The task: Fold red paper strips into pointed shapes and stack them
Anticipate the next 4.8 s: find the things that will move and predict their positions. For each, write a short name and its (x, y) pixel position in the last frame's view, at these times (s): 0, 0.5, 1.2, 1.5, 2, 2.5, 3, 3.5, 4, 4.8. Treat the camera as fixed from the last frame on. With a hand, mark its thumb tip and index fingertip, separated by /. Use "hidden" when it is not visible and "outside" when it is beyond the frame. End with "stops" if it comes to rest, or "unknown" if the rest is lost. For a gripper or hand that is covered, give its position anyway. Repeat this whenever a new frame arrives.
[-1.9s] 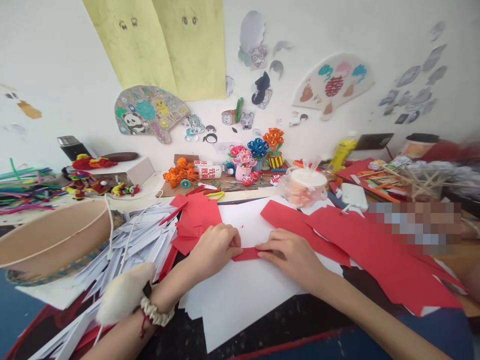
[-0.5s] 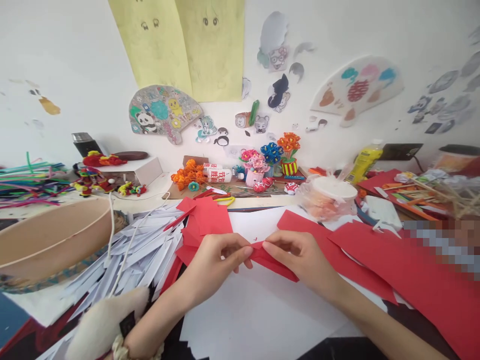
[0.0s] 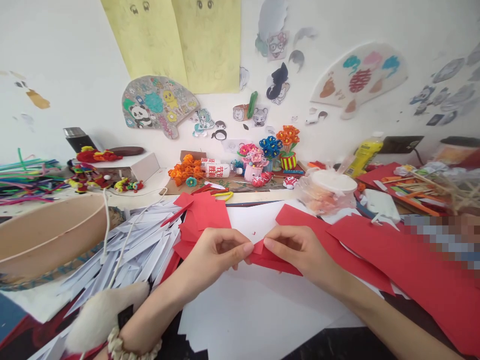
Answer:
left hand: (257, 246)/(254, 262) (260, 256)/(248, 272) (251, 258)/(252, 265) (249, 256)/(253, 262) (248, 256)/(252, 261) (246, 256)/(252, 261) (249, 258)/(262, 259) (256, 261)/(264, 267) (257, 268)/(263, 264) (255, 265)/(263, 258)
right hand: (264, 241)/(261, 254) (261, 254)/(262, 262) (299, 279)/(283, 279) (285, 251)/(278, 247) (284, 250)/(284, 260) (288, 249)/(285, 261) (293, 260)/(273, 256) (288, 261)/(273, 257) (291, 269)/(274, 264) (290, 259)/(275, 258)

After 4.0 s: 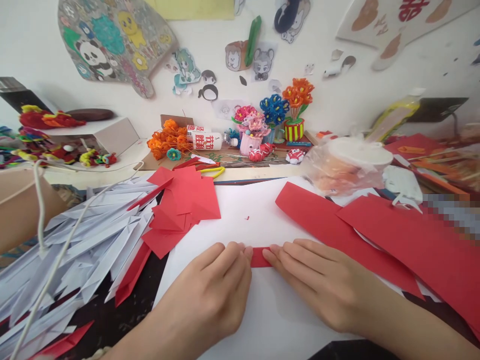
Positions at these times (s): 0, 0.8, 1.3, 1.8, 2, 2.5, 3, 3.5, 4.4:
red paper strip with pointed ends: (260, 257) (261, 257) (256, 255) (257, 256) (260, 254) (265, 249) (266, 249) (251, 198) (249, 198)
left hand: (246, 273)/(255, 262) (242, 267)/(254, 254) (219, 236)/(239, 230) (220, 252)/(245, 250) (232, 258)/(245, 257) (251, 258)/(254, 264) (257, 277)/(249, 285) (252, 207)/(247, 214) (241, 202)/(242, 212)
right hand: (293, 275)/(268, 262) (292, 260)/(271, 253) (284, 262)/(259, 250) (314, 264)/(271, 249) (319, 267)/(274, 248) (284, 254)/(272, 250) (296, 268)/(285, 271) (263, 203)/(260, 203) (273, 200)/(264, 207)

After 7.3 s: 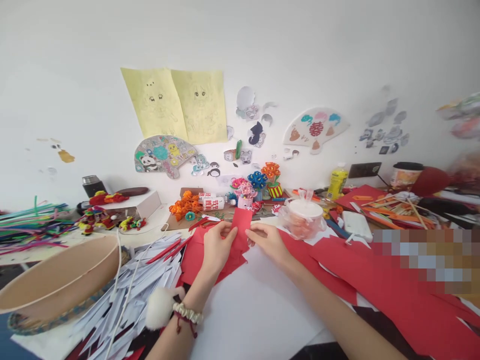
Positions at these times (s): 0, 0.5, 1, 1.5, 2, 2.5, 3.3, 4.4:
rectangular red paper strip: (241, 228) (250, 224) (244, 241) (242, 233) (238, 239) (247, 232) (248, 236) (251, 246)
left hand: (236, 229)/(238, 231) (245, 238)/(249, 226) (248, 228)/(249, 228) (250, 231)/(248, 230) (242, 226)/(243, 238) (252, 232)/(248, 241) (251, 237)/(249, 242) (249, 233)/(246, 235)
right hand: (245, 230)/(244, 236) (249, 226)/(243, 237) (248, 231)/(254, 247) (247, 234)/(243, 240) (242, 243)/(241, 248) (249, 230)/(248, 234) (252, 225)/(252, 234) (253, 228)/(254, 236)

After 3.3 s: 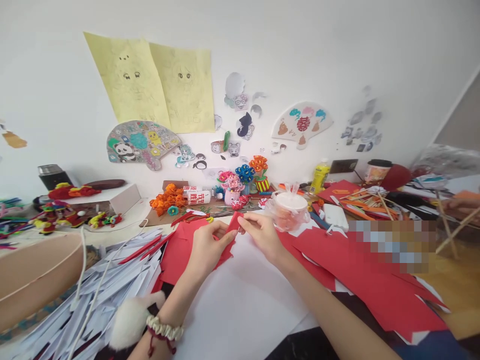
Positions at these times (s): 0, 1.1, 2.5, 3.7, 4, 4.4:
rectangular red paper strip: (233, 230) (235, 239) (235, 247) (243, 242) (248, 234) (259, 219)
left hand: (237, 231)/(234, 236) (234, 226)/(232, 229) (233, 224)/(232, 228) (241, 230)/(236, 246) (245, 236)/(237, 251) (255, 257)/(250, 271)
right hand: (238, 218)/(238, 227) (238, 221)/(239, 230) (237, 225)/(242, 238) (243, 219)/(246, 230) (248, 214)/(252, 226) (265, 202)/(269, 215)

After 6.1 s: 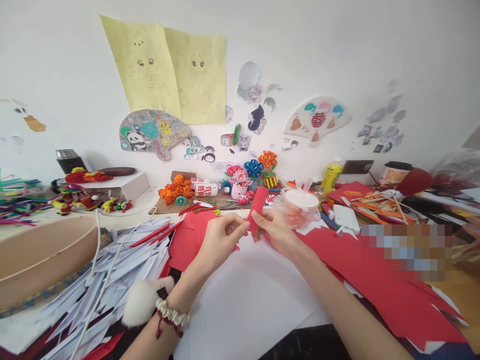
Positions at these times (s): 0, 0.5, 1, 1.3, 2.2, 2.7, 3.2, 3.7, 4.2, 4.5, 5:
rectangular red paper strip: (257, 209) (256, 211) (250, 209) (247, 233) (241, 232) (251, 244) (253, 248) (250, 249) (250, 251) (249, 252) (250, 246)
left hand: (253, 225)/(249, 235) (255, 226)/(253, 237) (230, 217)/(236, 217) (226, 215)/(235, 206) (240, 216)/(240, 226) (250, 226)/(248, 238) (242, 221)/(243, 228) (242, 221)/(244, 226) (244, 221)/(245, 223) (244, 221)/(244, 223) (244, 218)/(243, 219)
right hand: (253, 213)/(251, 226) (255, 209)/(256, 222) (268, 200)/(254, 220) (243, 226)/(250, 239) (240, 234)/(244, 243) (248, 219)/(249, 221) (247, 222)/(247, 227) (246, 221)/(245, 225) (246, 219)/(245, 223) (247, 219)/(245, 222) (249, 216)/(246, 218)

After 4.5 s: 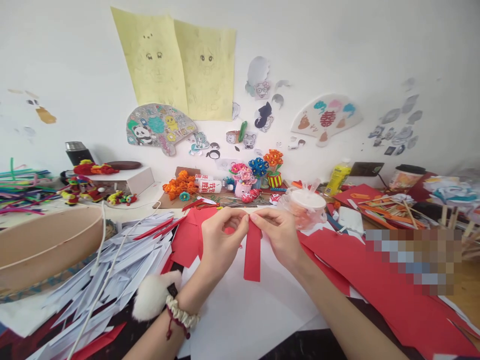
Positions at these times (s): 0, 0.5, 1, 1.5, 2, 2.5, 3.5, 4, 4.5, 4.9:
rectangular red paper strip: (253, 250) (254, 243) (250, 242) (249, 246) (246, 232) (252, 240) (245, 228) stops
left hand: (249, 218)/(249, 221) (249, 215)/(248, 216) (248, 217)/(248, 219) (246, 217)/(247, 219) (203, 200)/(202, 207) (178, 205)/(176, 211) (251, 221)/(246, 234) (248, 218)/(245, 223) (240, 210)/(237, 219) (229, 201)/(228, 213)
right hand: (252, 216)/(250, 219) (255, 213)/(251, 216) (253, 215)/(250, 216) (252, 216)/(249, 217) (256, 210)/(250, 211) (252, 213)/(245, 207) (248, 218)/(242, 209) (244, 225)/(245, 231) (243, 229)/(243, 238) (241, 228)/(243, 237)

